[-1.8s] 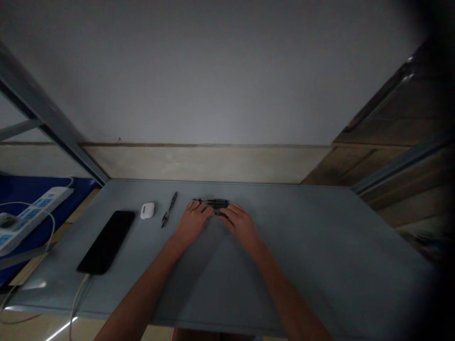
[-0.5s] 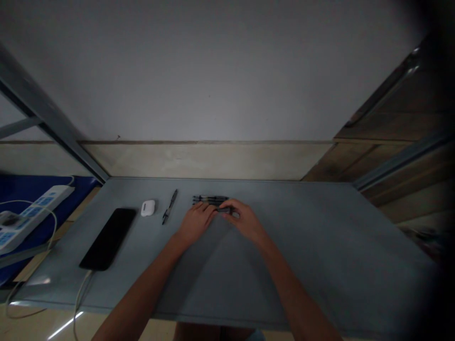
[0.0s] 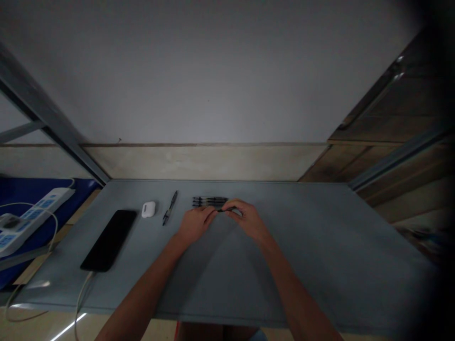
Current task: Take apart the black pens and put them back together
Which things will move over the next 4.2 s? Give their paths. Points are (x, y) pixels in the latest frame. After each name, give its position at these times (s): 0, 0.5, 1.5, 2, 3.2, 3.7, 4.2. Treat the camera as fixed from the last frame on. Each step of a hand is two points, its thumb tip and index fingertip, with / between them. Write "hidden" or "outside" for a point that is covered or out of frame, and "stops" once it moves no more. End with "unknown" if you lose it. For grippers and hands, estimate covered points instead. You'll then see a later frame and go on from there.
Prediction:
black retractable pen: (222, 210) (240, 203) stops
left hand: (216, 213)/(214, 214) (207, 207)/(206, 211) (210, 205)/(204, 216) (215, 209)/(205, 218) (206, 201)/(207, 208) (203, 197)/(202, 209) (203, 199)/(202, 210)
right hand: (226, 211)/(223, 209) (236, 203)/(233, 198) (241, 196)/(239, 196) (233, 201)/(232, 213) (233, 201)/(232, 210) (230, 206)/(228, 206) (229, 205)/(228, 212)

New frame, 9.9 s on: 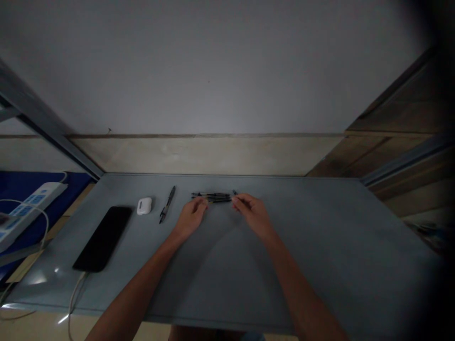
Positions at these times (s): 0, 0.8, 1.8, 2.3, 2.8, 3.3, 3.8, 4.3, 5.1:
black retractable pen: (240, 199) (236, 199) (237, 197) (233, 200) (221, 210) (221, 215) (221, 214) (221, 216) (217, 205)
left hand: (207, 200)/(208, 208) (217, 213)/(215, 211) (214, 210)/(213, 210) (215, 211)/(214, 211) (220, 216)/(215, 211) (222, 219)/(219, 213) (221, 219)/(220, 212) (222, 220)/(220, 212) (214, 206)/(215, 207)
right hand: (234, 198)/(232, 203) (228, 203)/(228, 206) (240, 194)/(238, 195) (236, 196)/(232, 197) (222, 207)/(220, 212) (224, 207)/(230, 221) (223, 208)/(229, 222) (222, 209)/(230, 224) (222, 210)/(221, 214)

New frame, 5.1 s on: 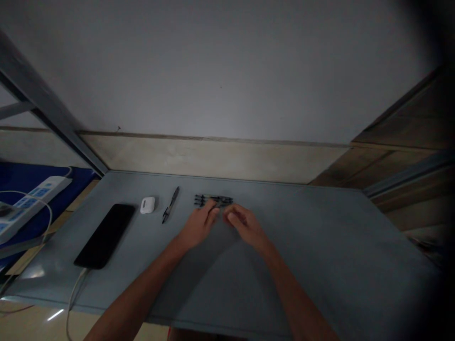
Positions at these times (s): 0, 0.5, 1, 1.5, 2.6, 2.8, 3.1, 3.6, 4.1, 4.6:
black retractable pen: (221, 208) (226, 202) (237, 210) (241, 211) (261, 207) (261, 207) (260, 208) (260, 207) (262, 207) (264, 206)
left hand: (218, 210)/(219, 211) (204, 195)/(213, 199) (228, 231)/(222, 240) (231, 229)/(225, 241) (214, 212)/(209, 217) (216, 214)/(211, 217) (216, 215)/(212, 218) (217, 216)/(212, 218) (212, 223)/(209, 226) (212, 223)/(210, 226)
right hand: (226, 214)/(225, 218) (232, 206)/(227, 205) (245, 200)/(239, 202) (249, 199)/(252, 210) (287, 198)/(280, 210) (287, 198)/(282, 211) (287, 198)/(281, 211) (286, 198)/(280, 210) (287, 198)/(283, 211) (290, 198)/(285, 211)

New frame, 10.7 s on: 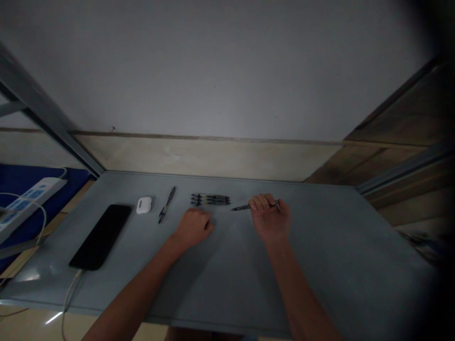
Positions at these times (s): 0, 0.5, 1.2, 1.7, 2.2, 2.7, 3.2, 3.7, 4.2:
black retractable pen: (255, 206) (253, 206) (252, 207) (253, 207) (252, 207) (243, 209) (215, 197) (197, 198) (183, 197)
left hand: (209, 222)/(206, 224) (209, 222)/(206, 224) (209, 222)/(206, 224) (209, 222)/(206, 224) (209, 222)/(207, 224) (223, 221)/(223, 223) (201, 195)/(204, 202) (196, 191)/(199, 196) (188, 195)/(186, 197)
right hand: (280, 197)/(276, 207) (279, 196)/(274, 205) (278, 196)/(271, 201) (276, 196)/(271, 201) (274, 197)/(271, 201) (266, 193)/(257, 200) (235, 201)/(228, 207) (210, 218)/(209, 211) (221, 211)/(216, 205)

